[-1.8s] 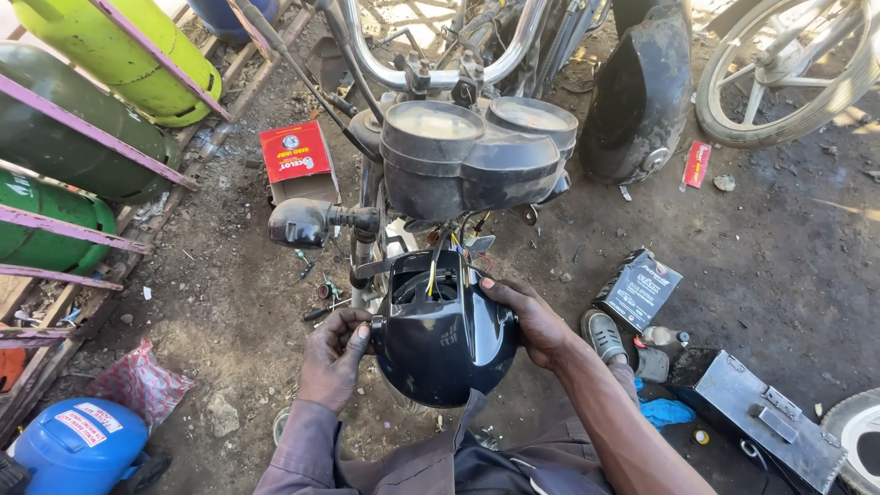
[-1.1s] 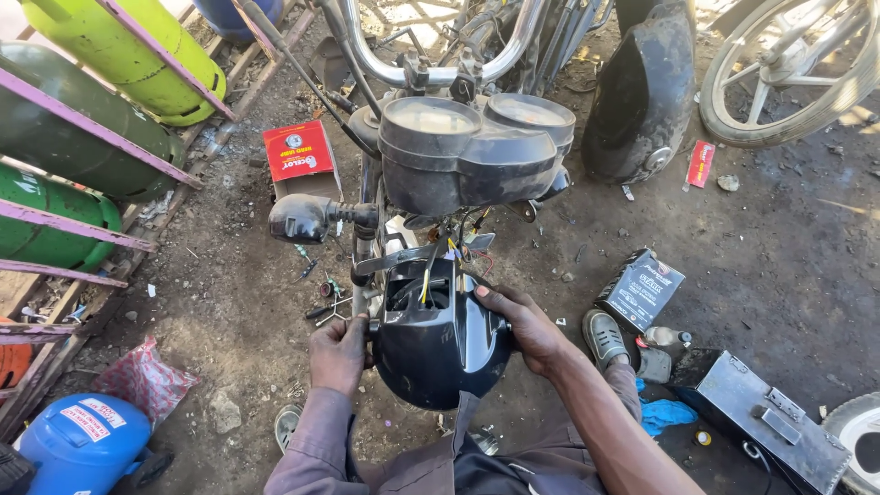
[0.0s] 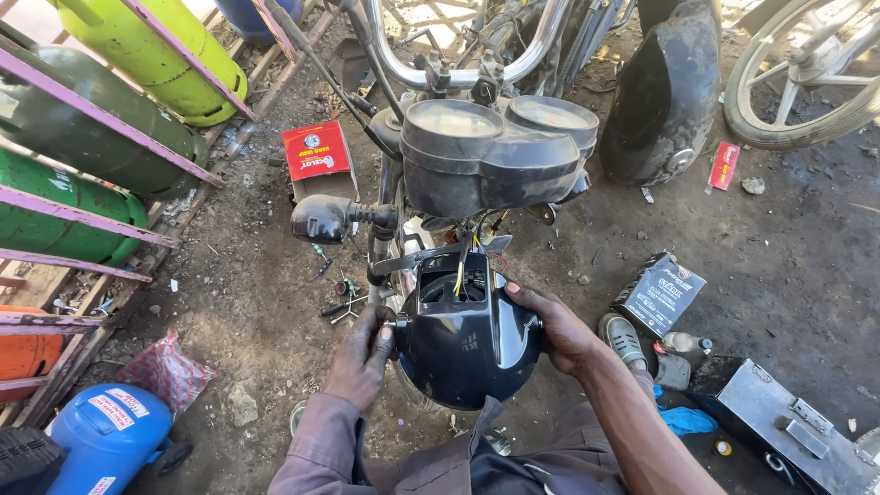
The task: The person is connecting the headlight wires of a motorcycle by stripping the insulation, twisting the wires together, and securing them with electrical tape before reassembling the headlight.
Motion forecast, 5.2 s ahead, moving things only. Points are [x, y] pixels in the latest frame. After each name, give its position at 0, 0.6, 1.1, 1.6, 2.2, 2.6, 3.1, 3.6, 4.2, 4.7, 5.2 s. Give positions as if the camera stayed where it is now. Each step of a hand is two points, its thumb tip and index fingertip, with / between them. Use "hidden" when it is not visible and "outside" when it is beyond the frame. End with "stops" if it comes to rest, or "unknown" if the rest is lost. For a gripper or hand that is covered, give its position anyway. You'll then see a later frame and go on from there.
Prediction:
black headlight housing with wires: [465, 340] [465, 341] [460, 338] [454, 326] [454, 328] [455, 332] [454, 333] [452, 333] [449, 336] stops
small metal bolt: hidden hidden hidden hidden [526, 298] [524, 298] [519, 296] [511, 293] [509, 291] [509, 288] [519, 286]
left hand: [389, 336]/[390, 305] [362, 322]/[378, 309] [393, 307]/[420, 297] [387, 303]/[410, 299] [387, 305]/[411, 306] [390, 309]/[414, 309] [383, 310]/[409, 300] [381, 313]/[408, 305] [378, 315]/[407, 307] [378, 313]/[401, 306] [373, 317]/[409, 321]
right hand: [509, 287]/[495, 295] [512, 290]/[494, 287] [524, 269]/[515, 305] [520, 284]/[527, 308] [534, 307]/[524, 293] [520, 290]/[522, 303] [517, 292]/[521, 305] [518, 296]/[515, 292] [516, 298]/[506, 292] [517, 292]/[503, 282] [526, 290]/[509, 283]

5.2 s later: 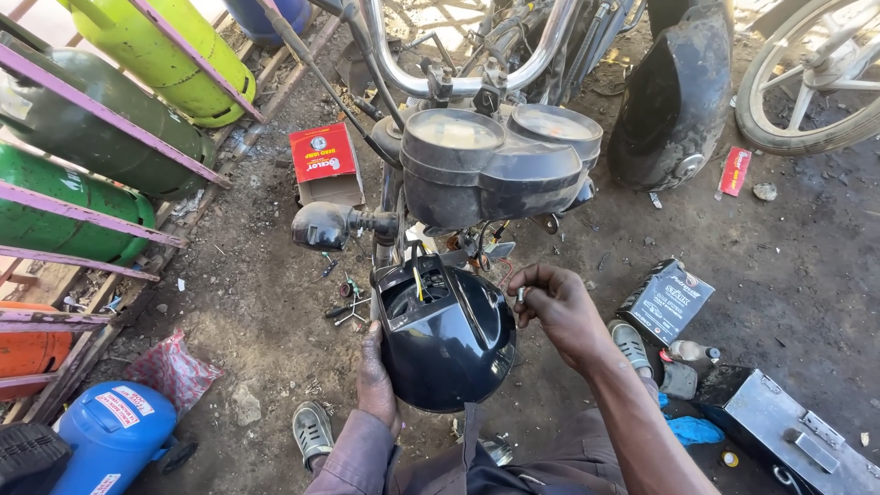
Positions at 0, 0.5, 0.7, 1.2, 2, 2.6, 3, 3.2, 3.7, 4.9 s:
black headlight housing with wires: [445, 341] [441, 346] [438, 349] [439, 348] [476, 384] [474, 324] [498, 353] [485, 345] [496, 344] [481, 337]
orange-handled pliers: hidden [471, 247] [470, 243] [548, 267] [560, 274] stops
motorcycle wiring lead with pale connector: hidden hidden hidden hidden hidden hidden [477, 244] [490, 246] [488, 244] [503, 246]
left hand: [374, 325]/[410, 329] [371, 331]/[402, 325] [366, 334]/[396, 326] [370, 335]/[402, 328] [421, 344]/[442, 363] [437, 339]/[434, 350] [485, 252]/[487, 239] [503, 256]/[506, 246] [496, 227]/[488, 240] [505, 230]/[501, 245]
right hand: [529, 299]/[511, 293] [466, 245]/[479, 224] [471, 239]/[481, 257] [606, 245]/[590, 257] [468, 263]/[462, 273] [515, 251]/[504, 264] [516, 265]/[520, 267] [517, 262]/[518, 270] [521, 269]/[522, 261] [512, 269]/[514, 266]

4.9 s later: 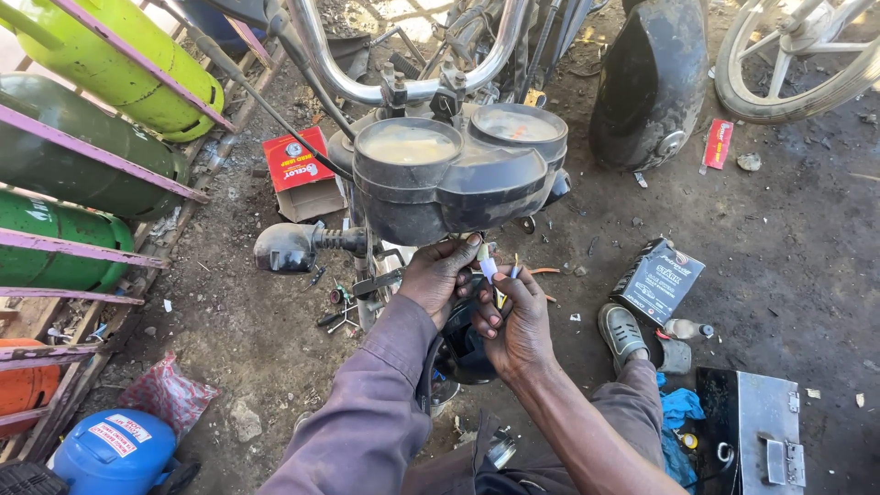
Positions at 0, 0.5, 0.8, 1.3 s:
left hand: [484, 236]/[482, 251] [494, 244]/[481, 254] [496, 252]/[479, 259] [484, 249]/[480, 254]

